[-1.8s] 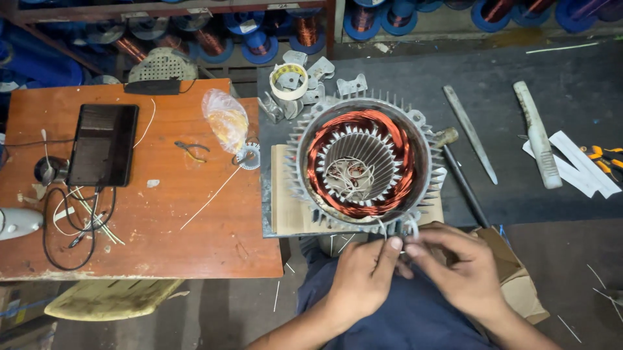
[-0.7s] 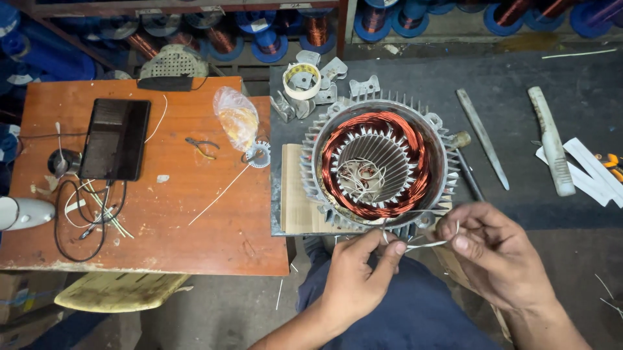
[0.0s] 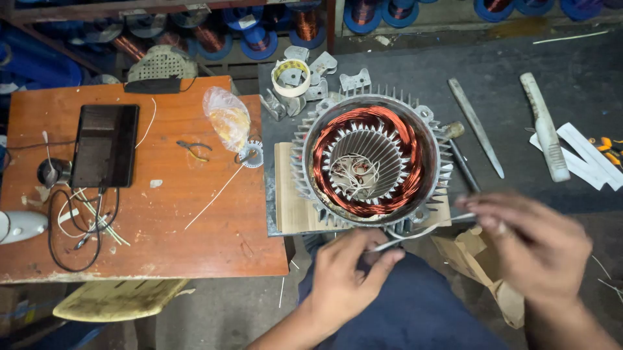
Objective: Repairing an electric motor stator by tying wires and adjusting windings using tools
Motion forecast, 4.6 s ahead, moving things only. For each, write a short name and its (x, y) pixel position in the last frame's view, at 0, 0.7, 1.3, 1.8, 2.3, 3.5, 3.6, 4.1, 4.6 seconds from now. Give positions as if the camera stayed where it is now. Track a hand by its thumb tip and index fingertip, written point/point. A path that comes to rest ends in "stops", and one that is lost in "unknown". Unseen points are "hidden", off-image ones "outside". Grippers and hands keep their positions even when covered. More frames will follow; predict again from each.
white tying cord: (421, 233) (398, 214) (388, 217) (395, 215) (406, 205) (417, 131) (418, 129) (413, 128) (416, 133)
left hand: (398, 251)/(387, 242) (353, 228)/(368, 215) (346, 218)/(348, 220) (349, 229)/(360, 218) (326, 217)/(336, 211) (335, 236)/(349, 217) (332, 233)/(341, 212) (371, 279)/(362, 279) (360, 289)/(339, 285)
right hand: (480, 219)/(473, 210) (465, 208)/(417, 200) (482, 189)/(418, 202) (473, 181)/(430, 181) (484, 159)/(422, 162) (434, 80)/(427, 88) (431, 86)/(429, 88) (392, 105)/(439, 79) (411, 82)/(463, 75)

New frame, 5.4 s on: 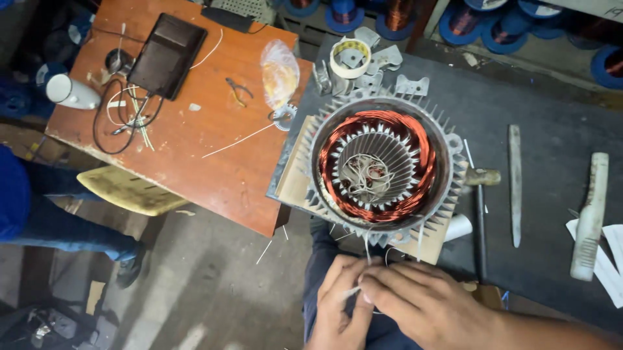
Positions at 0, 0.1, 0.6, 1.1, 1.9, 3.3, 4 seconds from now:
white tying cord: (368, 255) (366, 253) (367, 255) (374, 265) (338, 250) (417, 212) (415, 207)
left hand: (373, 286)/(376, 263) (365, 281)/(372, 265) (363, 254)/(358, 274) (374, 272)/(354, 280) (338, 253)/(350, 249) (330, 259)/(357, 241) (317, 242)/(340, 230)
right hand: (385, 300)/(363, 278) (379, 288)/(363, 274) (370, 280)/(373, 255) (395, 287)/(379, 264) (355, 257)/(345, 240) (500, 156)/(466, 156) (463, 154)/(438, 141)

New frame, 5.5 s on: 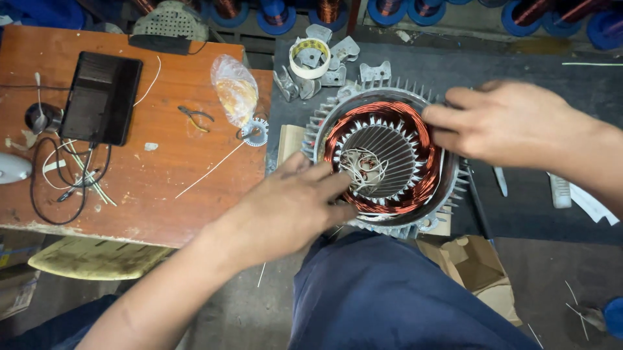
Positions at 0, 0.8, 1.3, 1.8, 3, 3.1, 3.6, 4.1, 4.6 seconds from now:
white tying cord: (439, 175) (430, 197) (375, 212) (435, 185) (371, 214) (372, 215) (443, 142) (455, 124) (471, 123)
left hand: (325, 221)/(346, 216) (343, 230)/(353, 225) (318, 208)/(342, 194) (314, 207)/(323, 206) (328, 213)/(329, 212) (329, 215)/(330, 213) (317, 231)/(315, 233) (313, 231)/(314, 263) (331, 248)/(327, 274)
right hand: (462, 133)/(451, 134) (418, 106)/(418, 102) (429, 131)/(422, 127) (510, 175)/(450, 189) (494, 160)/(454, 157) (495, 154)/(458, 156) (455, 103)/(488, 95) (449, 105)/(501, 67) (467, 86)/(534, 60)

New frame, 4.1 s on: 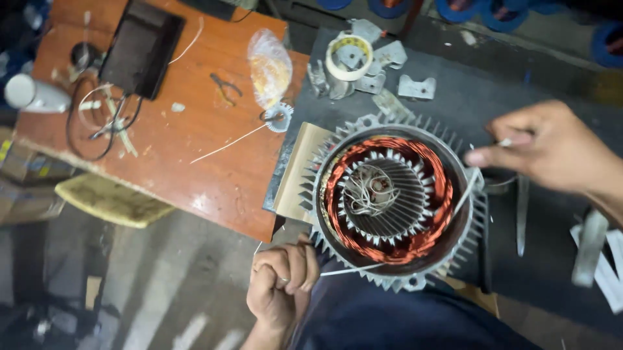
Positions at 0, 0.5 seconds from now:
white tying cord: (463, 197) (480, 203)
left hand: (285, 265)/(280, 293) (298, 287)/(287, 310)
right hand: (470, 164)/(539, 144) (495, 153)/(579, 151)

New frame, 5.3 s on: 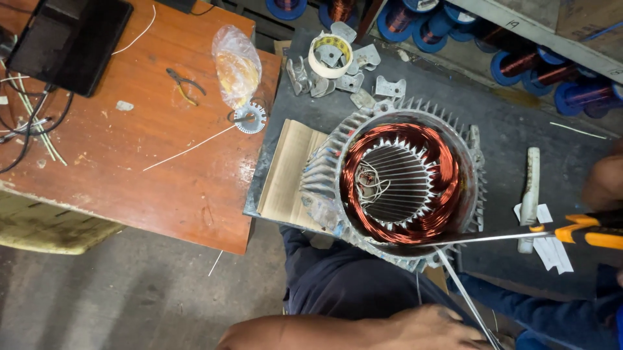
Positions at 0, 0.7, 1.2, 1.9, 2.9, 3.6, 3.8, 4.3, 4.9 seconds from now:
white tying cord: (465, 295) (458, 289) (506, 288) hidden hidden hidden hidden hidden hidden
orange-handled scissors: hidden hidden hidden (508, 203) (478, 200) stops
white insulation paper strip: (543, 248) (543, 248) (543, 248) (543, 248) hidden (414, 329) (388, 297) (350, 231) (195, 155)
mallet with black handle: hidden hidden hidden (450, 211) (450, 211) (450, 211) (448, 207) (445, 200) (441, 191)
left hand: (459, 339)/(476, 346) (456, 338)/(472, 347) (470, 334)/(474, 344) (481, 247)/(476, 201) outside/(537, 297) (384, 326)/(366, 315) (339, 276)/(333, 269) (303, 219)/(308, 213) (197, 185)/(185, 173)

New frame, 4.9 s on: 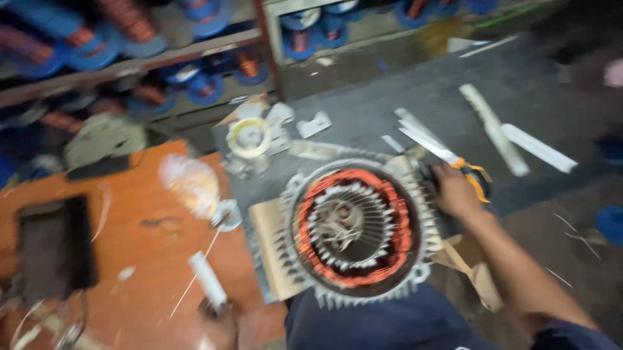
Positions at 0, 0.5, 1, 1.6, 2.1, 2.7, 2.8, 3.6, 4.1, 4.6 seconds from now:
mallet with black handle: (424, 175) (448, 141) (502, 124) (391, 174) (385, 185) (441, 162) (446, 166) (482, 196) (531, 181) (567, 210)
left hand: (226, 303)/(210, 299) (249, 265)/(250, 248) (322, 239)/(318, 200) (311, 235)/(311, 201) (311, 237)/(318, 209) (331, 225)/(348, 179) (318, 232)/(349, 183) (217, 349)/(204, 342) (378, 272)/(377, 263) (477, 134)/(483, 125)
right hand: (427, 185)/(436, 175) (472, 154)/(449, 127) (529, 128)/(488, 119) (432, 191)/(393, 168) (424, 205)/(382, 183) (465, 188)/(444, 163) (467, 188)/(442, 159) (472, 180)/(467, 187) (528, 188)/(539, 162) (562, 214)/(556, 205)

